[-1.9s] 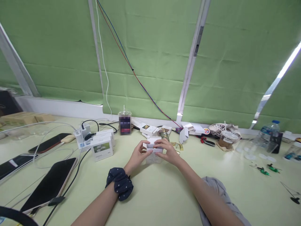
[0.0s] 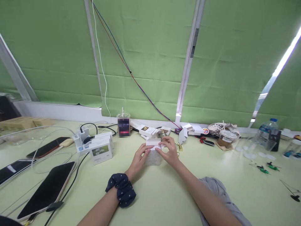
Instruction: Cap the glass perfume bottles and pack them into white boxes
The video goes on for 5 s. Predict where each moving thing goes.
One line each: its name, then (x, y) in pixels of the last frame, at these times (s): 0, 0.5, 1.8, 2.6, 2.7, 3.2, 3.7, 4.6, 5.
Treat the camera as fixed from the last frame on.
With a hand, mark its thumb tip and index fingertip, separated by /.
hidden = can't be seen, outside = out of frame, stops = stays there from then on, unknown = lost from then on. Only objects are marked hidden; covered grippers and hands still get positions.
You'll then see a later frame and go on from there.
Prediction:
left hand: (150, 149)/(155, 147) (150, 149)/(154, 148) (149, 147)/(150, 148) (149, 149)/(146, 151) (149, 149)/(146, 151) (148, 148)/(146, 150) (148, 149)/(145, 150) (149, 151)/(152, 143) (151, 153)/(148, 144)
right hand: (157, 147)/(158, 145) (157, 148)/(158, 143) (160, 145)/(158, 145) (159, 146)/(158, 147) (159, 146)/(159, 147) (159, 146)/(159, 147) (158, 148)/(159, 148) (161, 144)/(158, 149) (153, 155)/(155, 151)

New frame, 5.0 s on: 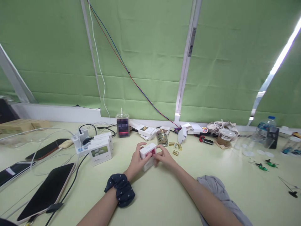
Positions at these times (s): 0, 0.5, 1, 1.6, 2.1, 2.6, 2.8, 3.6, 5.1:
white box with pink picture: (149, 156) (153, 156) (127, 154) (97, 156) (97, 159) (99, 157) stops
glass perfume bottle: (162, 140) (162, 140) (162, 140) (162, 140) (162, 140) (162, 140) (162, 140) (162, 140) (163, 149)
left hand: (150, 153)/(147, 144) (152, 156)/(154, 145) (136, 157)/(135, 148) (110, 155)/(107, 147) (121, 158)/(124, 148) (145, 144)/(144, 137) (148, 140)/(144, 131) (150, 135)/(145, 128) (162, 151)/(159, 148)
right hand: (152, 155)/(155, 150) (153, 160)/(151, 156) (147, 166)/(143, 161) (148, 165)/(144, 164) (148, 165)/(144, 165) (147, 164)/(144, 164) (147, 164)/(143, 163) (146, 163)/(143, 162) (181, 142)/(178, 141)

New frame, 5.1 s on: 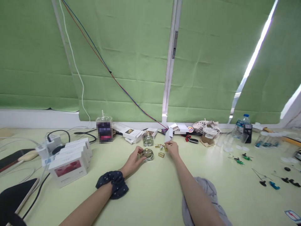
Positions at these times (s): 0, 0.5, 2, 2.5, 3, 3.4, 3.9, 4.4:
glass perfume bottle: (147, 154) (145, 164) (142, 164) stops
gold spray pump: (166, 146) (166, 146) (141, 157) (143, 158) (143, 159) (143, 159) hidden hidden
gold bottle cap: (166, 151) (166, 151) (166, 151) (166, 151) (170, 150) (170, 139) (144, 153) (144, 152)
left hand: (146, 156)/(144, 153) (143, 167)/(141, 162) (140, 167)/(143, 154) stops
right hand: (167, 145)/(164, 144) (167, 147)/(166, 145) (141, 158)/(141, 155) (145, 151)/(144, 149) (170, 148)/(173, 147) (169, 139)/(168, 138) (144, 155)/(142, 152) (145, 155)/(142, 149)

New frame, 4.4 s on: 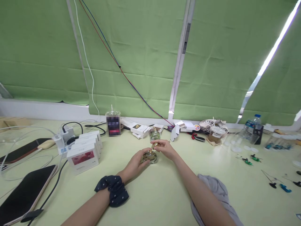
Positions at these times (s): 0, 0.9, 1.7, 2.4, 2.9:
left hand: (149, 160)/(151, 150) (148, 160)/(151, 149) (148, 160)/(149, 144) (149, 160)/(151, 148) (149, 159)/(152, 147)
right hand: (153, 149)/(151, 143) (153, 150)/(150, 143) (150, 152)/(145, 143) (149, 154)/(145, 145) (148, 154)/(145, 148)

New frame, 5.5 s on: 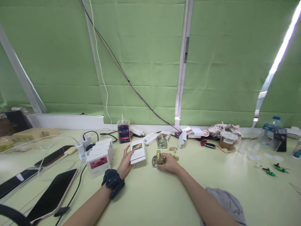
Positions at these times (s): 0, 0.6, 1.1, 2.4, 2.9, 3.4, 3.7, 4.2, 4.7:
white box with yellow picture: (138, 151) (140, 151) (143, 150) (143, 149) (144, 149) (142, 149) (138, 149) (139, 156) (140, 157)
left hand: (135, 149)/(130, 144) (139, 153)/(139, 144) (141, 161)/(139, 141) (142, 167)/(140, 142) (143, 165)/(141, 143) (142, 158)/(141, 145) (139, 155)/(129, 140) (141, 159)/(134, 142) (140, 161)/(139, 145)
right hand: (158, 167)/(159, 162) (149, 164)/(148, 159) (153, 163)/(151, 161) (153, 162)/(155, 160) (152, 162)/(153, 159) (152, 161)/(152, 159) (174, 143)/(174, 142) (179, 143)/(181, 139) (186, 142)/(186, 140)

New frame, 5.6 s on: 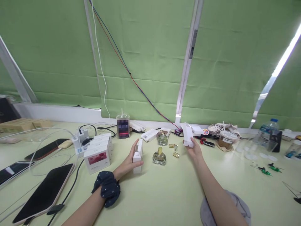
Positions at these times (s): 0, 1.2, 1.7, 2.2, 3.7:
white box with yellow picture: (138, 157) (144, 157) (144, 158) (144, 160) (148, 165)
white cardboard insert: (188, 135) (170, 140) (160, 144) (161, 147) (165, 158)
left hand: (143, 161)/(138, 139) (146, 165)/(142, 144) (146, 166)/(144, 142) (147, 168)/(147, 142) (147, 174)/(154, 149)
right hand: (190, 137)/(190, 136) (173, 138)/(172, 132) (164, 144)/(166, 137) (163, 145)/(163, 139) (163, 151)/(164, 147)

